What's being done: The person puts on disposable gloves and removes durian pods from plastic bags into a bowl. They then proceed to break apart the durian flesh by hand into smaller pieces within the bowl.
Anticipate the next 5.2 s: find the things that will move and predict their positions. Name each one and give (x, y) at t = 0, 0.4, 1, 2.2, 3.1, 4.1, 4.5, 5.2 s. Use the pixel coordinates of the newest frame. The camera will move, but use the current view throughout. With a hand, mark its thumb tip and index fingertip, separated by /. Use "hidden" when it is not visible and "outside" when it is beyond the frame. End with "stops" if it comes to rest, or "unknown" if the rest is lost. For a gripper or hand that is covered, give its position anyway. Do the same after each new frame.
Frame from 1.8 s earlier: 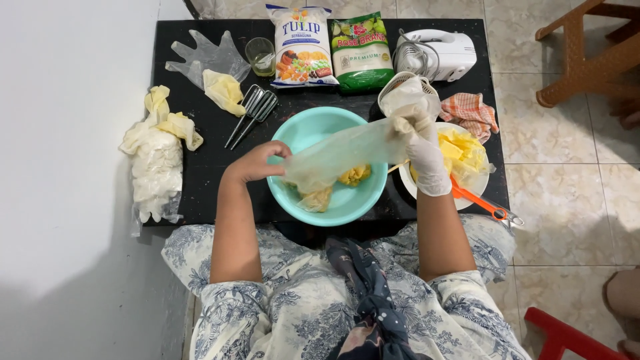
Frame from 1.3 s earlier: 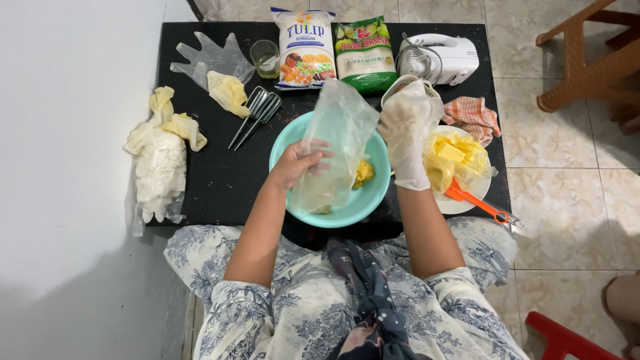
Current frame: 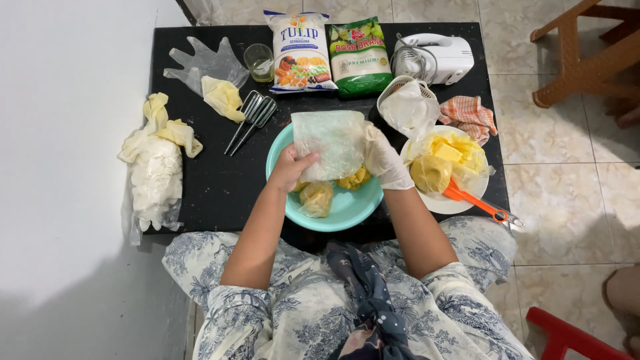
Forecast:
clear plastic bag: (329, 146) (334, 144) (290, 128) (224, 178) stops
clear plastic bag: (316, 199) (316, 199) (316, 199) (316, 199) (337, 175) (335, 175) (338, 160) (290, 138)
yellow durian pod: (354, 178) (354, 178) (354, 178) (355, 161) (346, 167) stops
yellow durian pod: (316, 198) (316, 198) (316, 198) (316, 198) (332, 184) (335, 186) (333, 185) (324, 193)
left hand: (319, 155)/(314, 145) (315, 154)/(309, 134) (273, 140)/(238, 107) (265, 159)/(267, 145) (329, 190)/(318, 173) (332, 156)/(336, 159) (333, 167)/(328, 156) (264, 135)/(260, 132)
right hand: (354, 129)/(355, 114) (348, 147)/(351, 133) (348, 186)/(349, 153) (317, 171)/(320, 168) (339, 135)/(335, 140) (341, 171)/(345, 162) (338, 147)/(336, 157) (343, 148)/(341, 136)

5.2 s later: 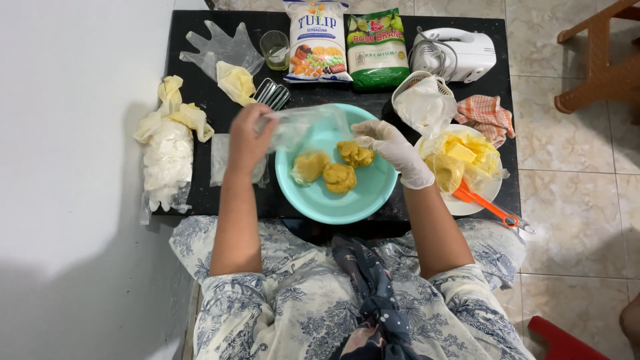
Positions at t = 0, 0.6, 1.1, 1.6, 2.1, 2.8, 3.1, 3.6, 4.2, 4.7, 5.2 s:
clear plastic bag: (303, 127) (236, 157) (243, 163) (234, 171) stops
clear plastic bag: (309, 167) (309, 167) (303, 169) (330, 142) (339, 154) (340, 148) (332, 147) (325, 136) (333, 149) (339, 143) (339, 144)
yellow durian pod: (310, 167) (310, 167) (304, 172) (329, 149) (333, 158) (340, 151) (341, 154) (330, 141) stops
left hand: (278, 122)/(274, 119) (247, 167)/(243, 171) (238, 163)/(235, 147) (299, 149)/(297, 125) (333, 143)/(325, 136) (299, 131)/(315, 125) (296, 125)/(314, 122) (306, 105)/(324, 100) (282, 92)/(314, 87) (315, 134)/(315, 128) (293, 138)/(296, 126)
right hand: (356, 140)/(355, 128) (344, 163)/(342, 154) (316, 187)/(293, 151) (327, 141)/(323, 130) (351, 133)/(342, 129) (377, 117)/(378, 120) (359, 130)/(358, 124) (360, 127)/(354, 118) (358, 135)/(359, 122) (390, 122)/(365, 125) (379, 140)/(375, 131)

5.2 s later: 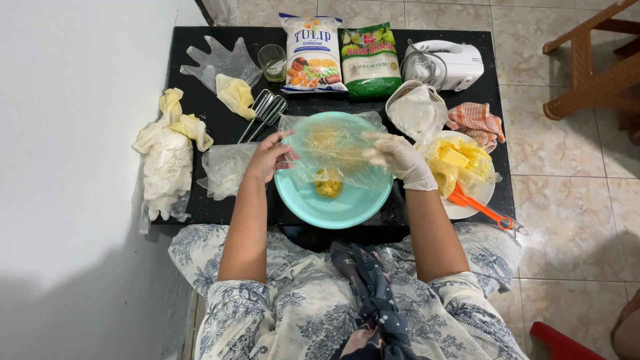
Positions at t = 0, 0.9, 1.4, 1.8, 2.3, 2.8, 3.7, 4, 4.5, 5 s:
clear plastic bag: (334, 148) (330, 141) (341, 162) (345, 161) (342, 156) (341, 169) (232, 168) stops
left hand: (290, 145)/(293, 134) (281, 129)/(288, 125) (304, 166)/(294, 122) (346, 155)/(341, 159) (328, 156)/(306, 126) (329, 161)/(326, 155) (251, 186)/(245, 170) (271, 153)/(261, 136) (293, 148)/(282, 137) (298, 150)/(288, 139)
right hand: (374, 146)/(369, 138) (380, 145)/(370, 147) (372, 138)/(376, 118) (381, 115)/(392, 89) (348, 155)/(366, 127) (352, 163)/(357, 151) (359, 151)/(360, 147) (352, 156)/(354, 134) (345, 186)/(347, 152) (348, 164)/(361, 159)

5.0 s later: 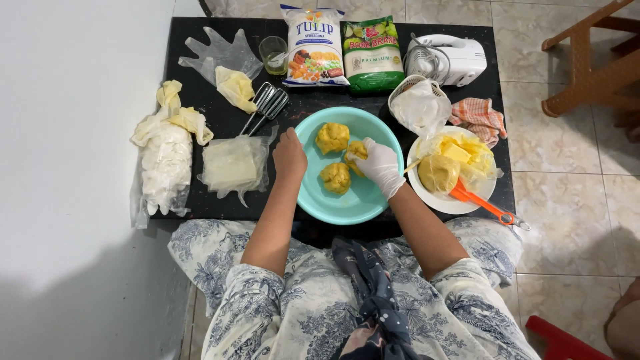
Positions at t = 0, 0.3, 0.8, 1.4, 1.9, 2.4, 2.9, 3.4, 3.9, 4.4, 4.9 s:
yellow durian pod: (356, 156) (353, 156) (351, 155) (352, 171) (358, 164) (363, 158) hidden hidden hidden hidden hidden
yellow durian pod: (332, 138) (332, 138) (332, 138) (323, 138) (323, 153) (326, 161) (328, 152) (332, 152) (326, 151) (325, 153) (322, 157)
right hand: (350, 158)/(363, 153) (348, 167)/(361, 149) (340, 162)/(348, 155) (318, 154)/(333, 126) (339, 167)/(332, 153) (335, 201)/(330, 160) (332, 167)/(334, 150) (335, 156)/(336, 145) (330, 162)/(336, 155) (315, 157)/(333, 129) (331, 151)/(328, 134)

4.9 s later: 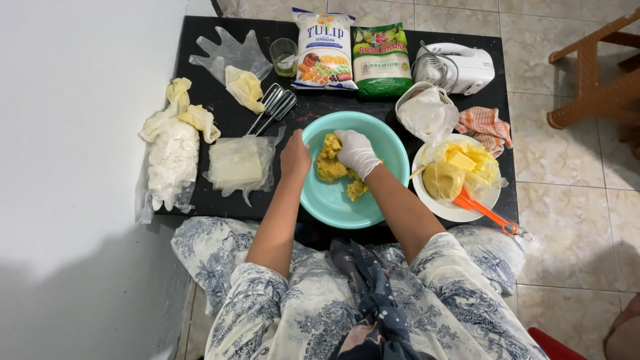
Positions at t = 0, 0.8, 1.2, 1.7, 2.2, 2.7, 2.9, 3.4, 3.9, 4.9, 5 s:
yellow durian pod: (331, 157) (332, 171) (330, 160) (324, 166) (320, 157) (327, 169) (328, 169) (320, 162) (331, 169) (323, 176) (324, 176)
left hand: (306, 145)/(300, 132) (309, 146)/(301, 135) (304, 139)/(300, 134) (305, 136)/(301, 140) (309, 129)/(305, 140) (312, 131)/(303, 143) stops
right hand: (338, 152)/(335, 136) (351, 171)/(352, 165) (346, 157)/(354, 148) (329, 185)/(328, 140) (324, 164)/(329, 152) (330, 193)/(329, 166) (337, 182)/(332, 171) (330, 159)/(331, 157) (340, 182)/(338, 189) (315, 175)/(320, 162) (315, 169)/(323, 159)

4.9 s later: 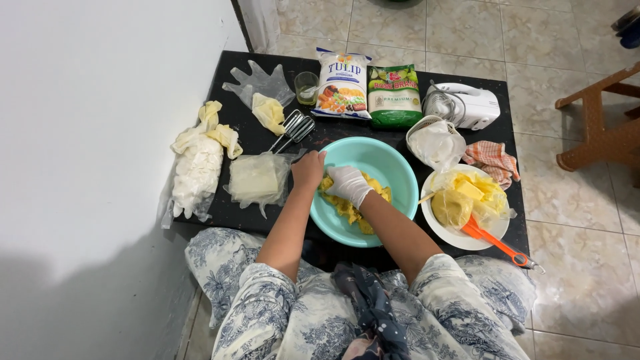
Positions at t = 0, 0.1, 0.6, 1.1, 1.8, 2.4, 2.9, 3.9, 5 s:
turquoise plastic bowl: (362, 192) (364, 192) (369, 202) (372, 206) (359, 198) (358, 196) stops
yellow durian pod: (333, 193) (334, 193) (354, 186) (359, 179) (339, 177) (342, 172) (334, 184) (340, 180) (340, 181)
left hand: (325, 152)/(318, 164) (325, 152)/(317, 164) (338, 157)/(328, 165) (343, 165)/(334, 163) (324, 162)/(312, 160) (322, 160)/(314, 165) stops
right hand: (325, 191)/(331, 180) (326, 186)/(334, 177) (356, 193)/(365, 184) (357, 183)/(370, 180) (345, 194)/(349, 166) (352, 181)/(353, 169) (349, 196)/(348, 197) (363, 211)/(358, 174) (360, 204)/(362, 196)

